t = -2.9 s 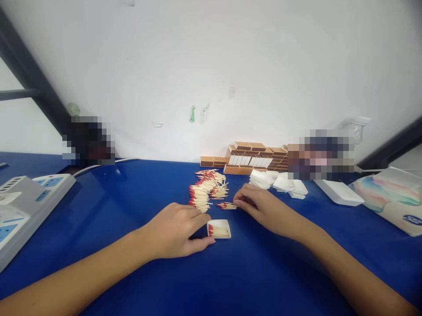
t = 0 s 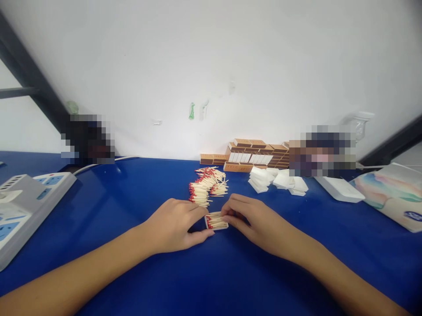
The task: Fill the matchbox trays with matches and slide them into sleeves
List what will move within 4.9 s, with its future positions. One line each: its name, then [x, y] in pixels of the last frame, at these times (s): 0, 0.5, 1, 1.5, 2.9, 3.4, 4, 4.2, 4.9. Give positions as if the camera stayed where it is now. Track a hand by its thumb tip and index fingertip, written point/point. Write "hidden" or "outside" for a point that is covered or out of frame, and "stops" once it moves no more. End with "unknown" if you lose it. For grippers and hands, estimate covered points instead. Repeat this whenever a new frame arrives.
right hand: [227, 216]/[225, 222] [229, 217]/[230, 223] [228, 219]/[230, 222] [229, 214]/[233, 220] [220, 223]/[219, 227] [220, 219]/[221, 221] [219, 224]/[224, 228] [222, 223]/[224, 227] [222, 222]/[220, 218]

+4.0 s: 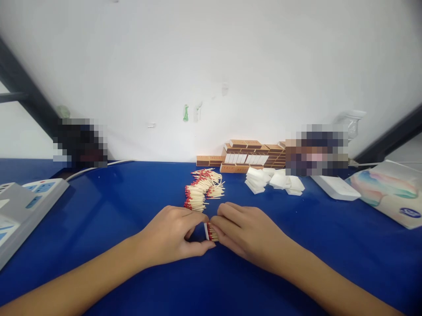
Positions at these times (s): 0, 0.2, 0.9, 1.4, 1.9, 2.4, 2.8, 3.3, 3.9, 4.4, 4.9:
white matchbox tray: [213, 232] [212, 228] [212, 228] [214, 225] [211, 226] [213, 226] [212, 226] stops
left hand: [211, 243]/[208, 229] [209, 239]/[207, 224] [206, 239]/[203, 224] [205, 233]/[206, 217] [205, 236]/[204, 221] [206, 238]/[205, 224] [205, 236]/[205, 223] [205, 235]/[205, 222] stops
right hand: [215, 229]/[220, 233] [218, 228]/[220, 231] [218, 227]/[216, 222] [229, 203]/[228, 203] [216, 196]/[215, 195] [219, 196]/[222, 198] [220, 196]/[223, 198] [221, 196]/[225, 199] stops

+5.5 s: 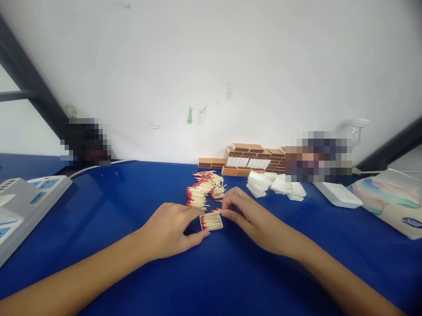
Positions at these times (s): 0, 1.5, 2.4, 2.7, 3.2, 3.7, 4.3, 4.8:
right hand: [225, 209]/[227, 216] [220, 206]/[218, 205] [220, 200]/[223, 203] [224, 204]/[226, 205] [224, 204]/[229, 209] [226, 202]/[230, 206] [229, 203]/[232, 207] [231, 202]/[234, 207]

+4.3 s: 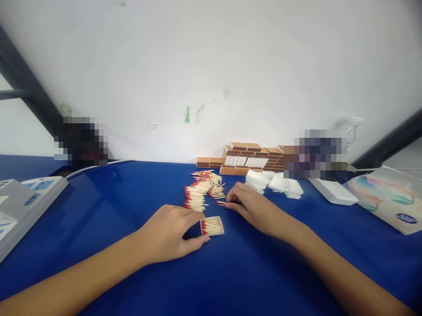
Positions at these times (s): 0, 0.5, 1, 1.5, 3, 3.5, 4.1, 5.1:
few red-tipped matches: [222, 203] [222, 203] [219, 203] [206, 224] hidden hidden hidden hidden
left hand: [205, 237]/[205, 221] [205, 237]/[205, 221] [205, 235]/[203, 220] [205, 234]/[200, 226] [206, 237]/[205, 224] [207, 237]/[204, 224] [206, 240]/[197, 229] [205, 236]/[200, 231]
right hand: [227, 202]/[230, 206] [229, 201]/[232, 206] [224, 202]/[227, 208] [213, 223]/[215, 227] [215, 227]/[218, 230] [213, 230]/[215, 233] [211, 237]/[215, 239] [211, 230]/[211, 233]

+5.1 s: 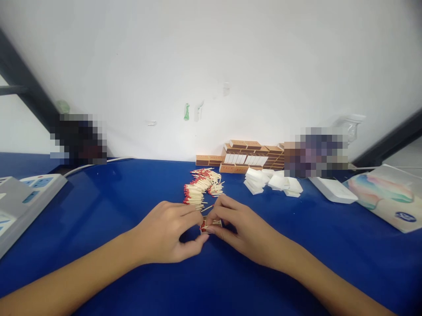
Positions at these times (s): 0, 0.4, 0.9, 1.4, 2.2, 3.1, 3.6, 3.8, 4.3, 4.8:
left hand: [204, 234]/[199, 229] [206, 239]/[201, 219] [205, 236]/[200, 223] [206, 236]/[200, 223] [205, 236]/[199, 222] [204, 237]/[198, 224] [205, 237]/[199, 223] [204, 236]/[199, 222] [203, 232]/[198, 217] [204, 230]/[200, 216]
right hand: [210, 228]/[210, 230] [215, 227]/[214, 230] [218, 220]/[215, 222] [217, 222]/[215, 225] [217, 222]/[213, 227] [216, 220]/[214, 224] [285, 149]/[284, 153] [285, 139]/[293, 142] [279, 146]/[292, 150] [278, 143]/[295, 148]

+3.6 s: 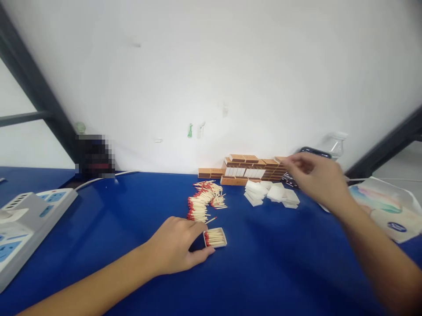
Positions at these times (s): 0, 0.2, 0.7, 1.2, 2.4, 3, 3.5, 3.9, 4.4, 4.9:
white matchbox tray: [215, 238] [214, 235] [213, 232] [213, 231] [210, 214] [213, 219] [210, 214] [213, 213] hidden hidden
brown matchbox sleeve: hidden hidden hidden [281, 156] [226, 205] [228, 205] [229, 207] [230, 207] [215, 227] [215, 217]
left hand: [210, 248]/[204, 234] [210, 247]/[204, 233] [208, 244]/[203, 229] [209, 241]/[205, 227] [206, 223]/[202, 211] [209, 229]/[205, 216] [207, 223]/[203, 209] [210, 225]/[206, 206] [216, 251]/[212, 215] [212, 229]/[207, 210]
right hand: [281, 164]/[281, 167] [281, 153]/[289, 156] [276, 159]/[288, 163] [275, 157]/[291, 162] [229, 205]/[224, 204] [231, 206]/[228, 201] [230, 208]/[229, 204] [237, 202]/[230, 207] [224, 226]/[212, 206] [224, 223]/[216, 201]

